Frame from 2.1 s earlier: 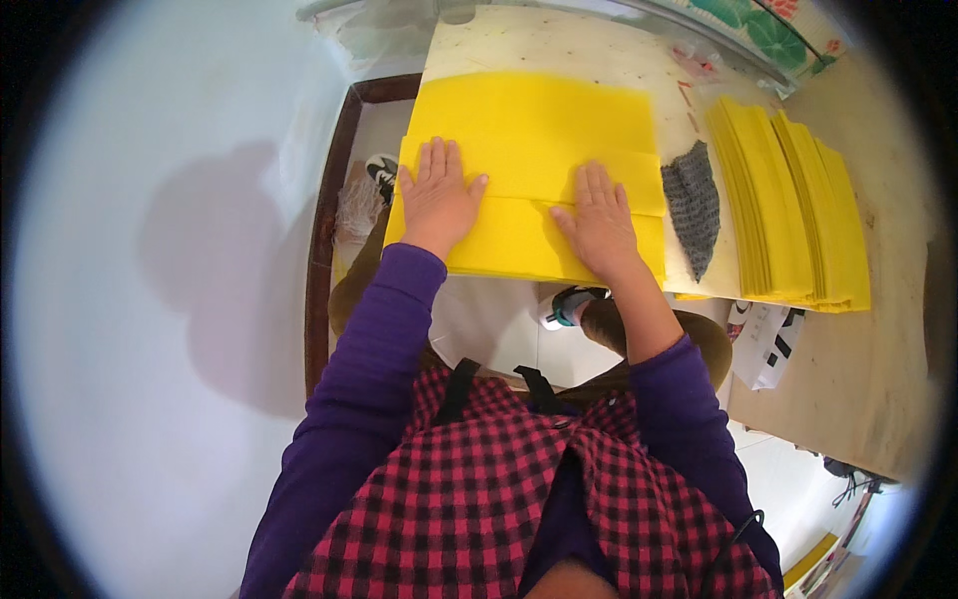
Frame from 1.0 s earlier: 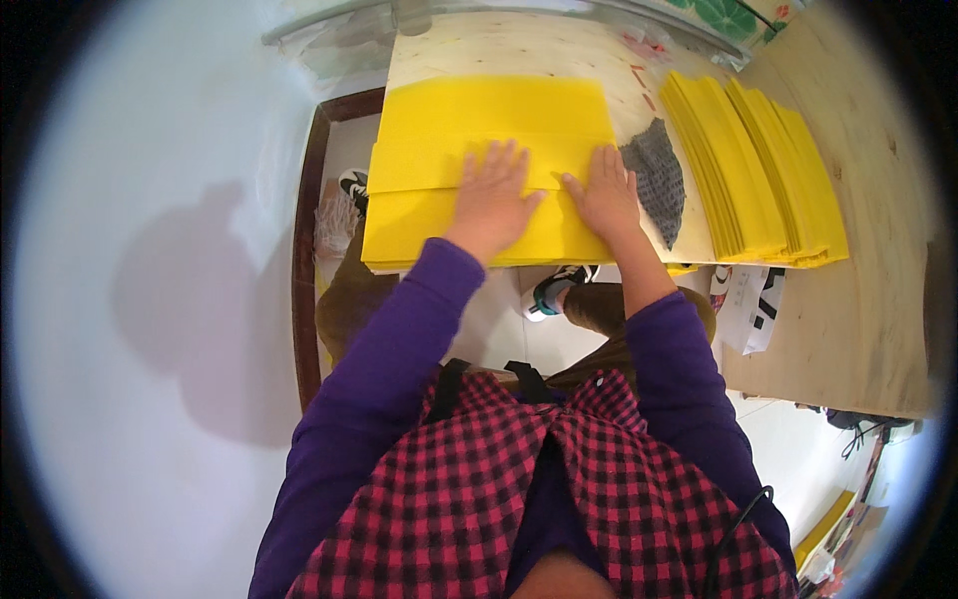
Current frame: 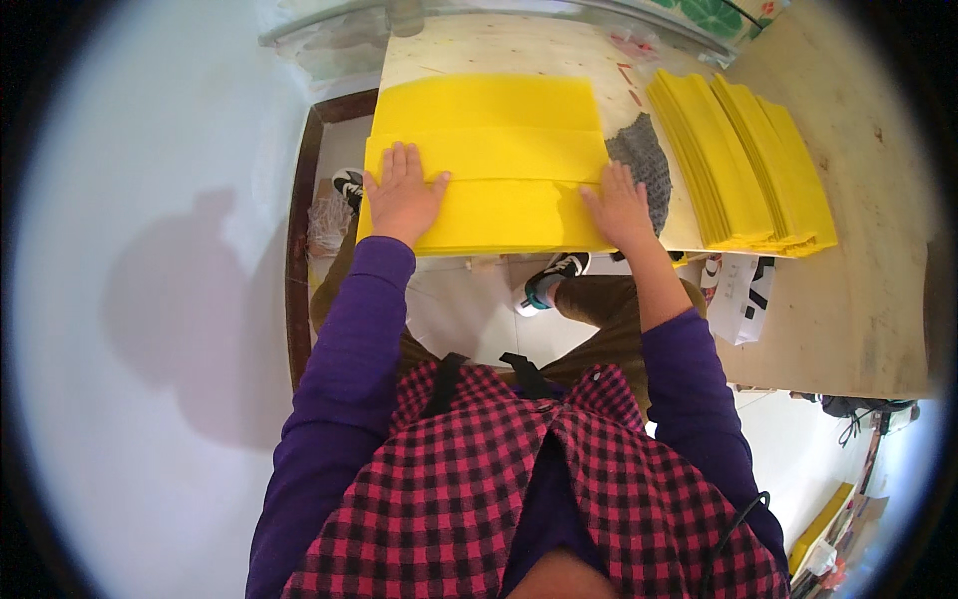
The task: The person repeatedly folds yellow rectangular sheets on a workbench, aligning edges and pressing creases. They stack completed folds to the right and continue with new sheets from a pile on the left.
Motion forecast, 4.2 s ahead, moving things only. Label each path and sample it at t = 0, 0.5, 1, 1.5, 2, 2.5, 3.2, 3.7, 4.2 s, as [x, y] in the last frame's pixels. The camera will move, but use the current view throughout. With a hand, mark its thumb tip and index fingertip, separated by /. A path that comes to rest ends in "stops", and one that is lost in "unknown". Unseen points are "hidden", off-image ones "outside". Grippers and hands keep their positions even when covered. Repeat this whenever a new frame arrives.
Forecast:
bundle of folded yellow sheets: [486, 129] [486, 129] [487, 127] [482, 126] [488, 133] [490, 137] [488, 137] [490, 132] [491, 153]
left hand: [442, 176]/[408, 146] [443, 175]/[406, 145] [422, 165]/[391, 136] [383, 171]/[399, 170] [359, 149]/[377, 147] [373, 145]/[381, 149] [386, 104]/[389, 109] [375, 114]/[373, 113] [373, 129]/[379, 122]
right hand: [583, 189]/[611, 164] [616, 165]/[598, 174] [607, 162]/[602, 166] [609, 164]/[604, 169] [614, 148]/[604, 158] [610, 152]/[602, 154] [592, 108]/[592, 112] [600, 111]/[597, 111] [601, 131]/[601, 131]

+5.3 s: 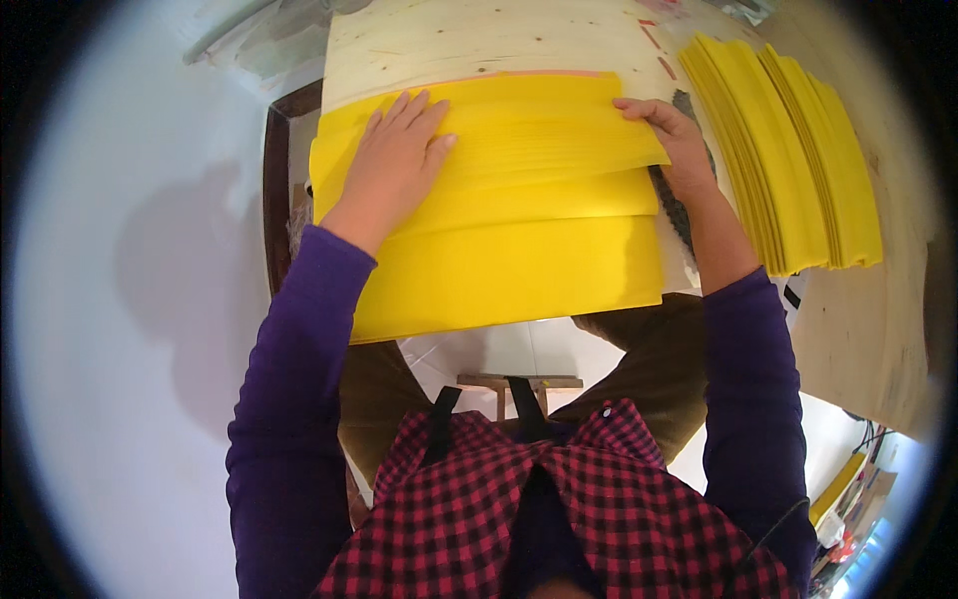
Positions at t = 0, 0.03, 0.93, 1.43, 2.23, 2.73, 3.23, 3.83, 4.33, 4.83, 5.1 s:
bundle of folded yellow sheets: [491, 153] [493, 152] [487, 162] [475, 172] [482, 158] stops
left hand: [446, 134]/[443, 99] [445, 138]/[441, 102] [443, 158]/[435, 115] [444, 159]/[441, 117] [410, 153]/[374, 118] [434, 128]/[396, 88] [497, 132]/[464, 100] [403, 147]/[360, 121] stops
right hand: [634, 120]/[626, 113] [637, 121]/[627, 113] [656, 107]/[637, 96] [466, 145]/[493, 88] [553, 138]/[602, 104] [549, 136]/[601, 102] [552, 139]/[599, 102] [430, 132]/[474, 80] [547, 131]/[590, 98] [519, 109]/[522, 89] [481, 123]/[481, 102]

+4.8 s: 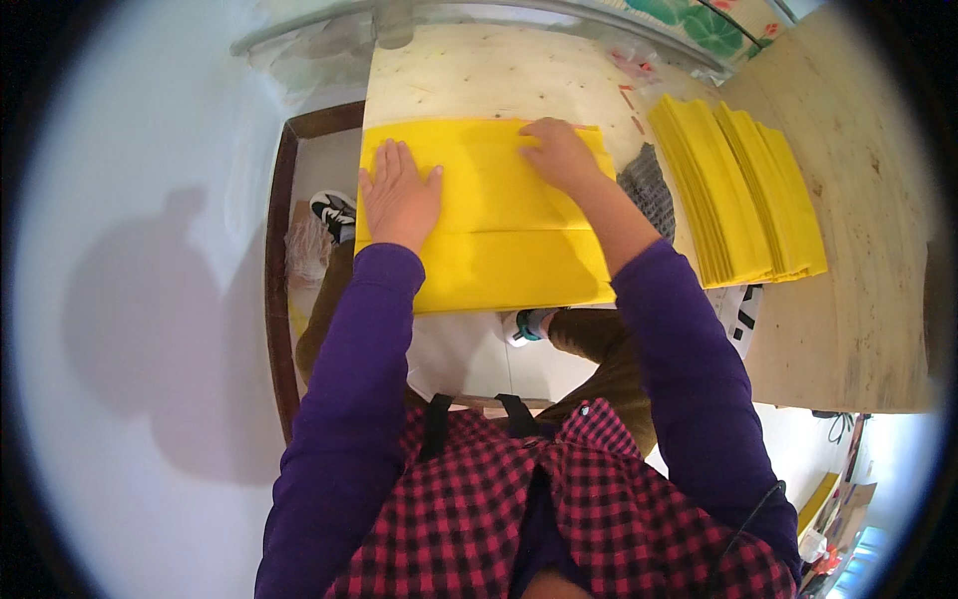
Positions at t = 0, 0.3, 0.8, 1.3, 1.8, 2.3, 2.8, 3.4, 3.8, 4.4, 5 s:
bundle of folded yellow sheets: [485, 187] [487, 188] [501, 176] [591, 54] [571, 90] [555, 159] [531, 269] [712, 225] [734, 195] [725, 202] [721, 206]
right hand: [524, 151]/[526, 135] [492, 159]/[492, 142] [496, 145]/[487, 125] [650, 66]/[631, 40] [584, 167]/[569, 148] [605, 179]/[584, 167] [605, 320]/[590, 316] [737, 316]/[731, 306] [768, 263]/[763, 260] [760, 260]/[762, 255] [762, 274]/[763, 269]

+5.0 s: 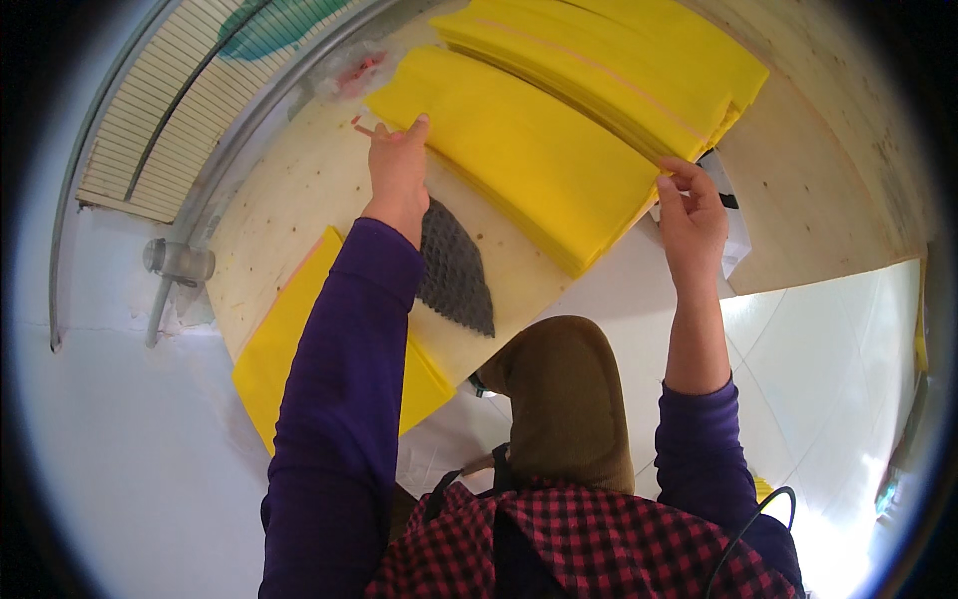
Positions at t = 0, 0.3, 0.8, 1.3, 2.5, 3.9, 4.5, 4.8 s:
bundle of folded yellow sheets: [524, 150] [503, 135] stops
gray knitted cloth: [454, 270] [454, 270] [454, 270] [431, 231] [407, 256] stops
stack of flat yellow sheets: [302, 332] [302, 332] [302, 332] [302, 332] [352, 352] [343, 361] stops
left hand: [421, 119]/[404, 123] [404, 123]/[381, 134] [279, 376]/[271, 345] [278, 485]/[269, 464] [267, 415]/[265, 405] [282, 445]/[278, 433] [272, 430]/[270, 422] [266, 429]/[266, 419]
right hand: [662, 179]/[662, 167] [685, 222]/[673, 208] [493, 296]/[500, 287] [466, 246]/[484, 244] [348, 271]/[351, 258] [404, 337]/[400, 318] [395, 336]/[393, 319] [392, 330]/[389, 310]

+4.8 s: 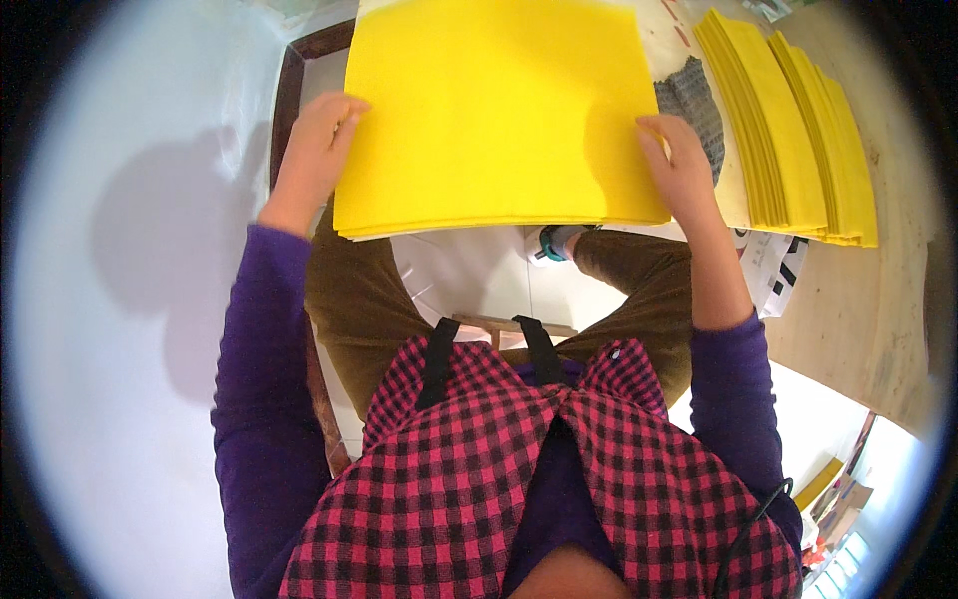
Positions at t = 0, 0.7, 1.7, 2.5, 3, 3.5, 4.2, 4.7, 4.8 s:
left hand: [352, 114]/[357, 105] [345, 134]/[351, 120] [361, 164]/[364, 134] [348, 170]/[357, 148] unknown
right hand: [644, 137]/[645, 123] [640, 144]/[640, 132] [656, 164]/[658, 143] [656, 166]/[659, 157] [658, 170]/[660, 161] [660, 173]/[661, 164] stops

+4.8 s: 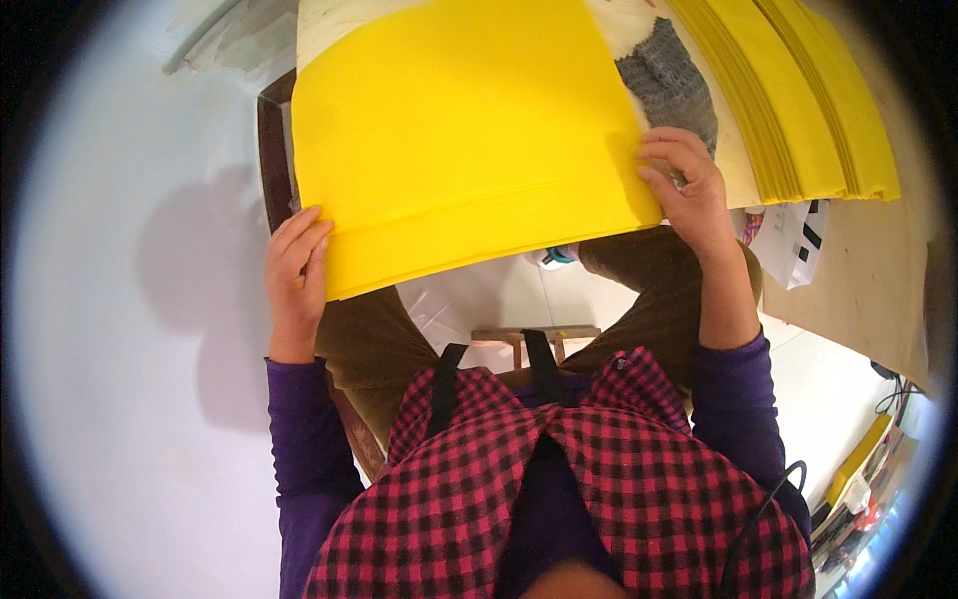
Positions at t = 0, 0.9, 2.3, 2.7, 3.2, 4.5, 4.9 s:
stack of flat yellow sheets: [464, 138] [480, 134] [504, 126] [520, 122] stops
left hand: [320, 239]/[325, 225] [317, 245]/[320, 220] [425, 193]/[439, 150] [570, 207]/[578, 147] [571, 208]/[574, 153] unknown
right hand: [645, 170]/[645, 155] [650, 153]/[645, 132] [679, 148]/[661, 132] [687, 146]/[665, 126] [673, 156]/[654, 137] [637, 186]/[629, 175] [645, 179]/[636, 171]

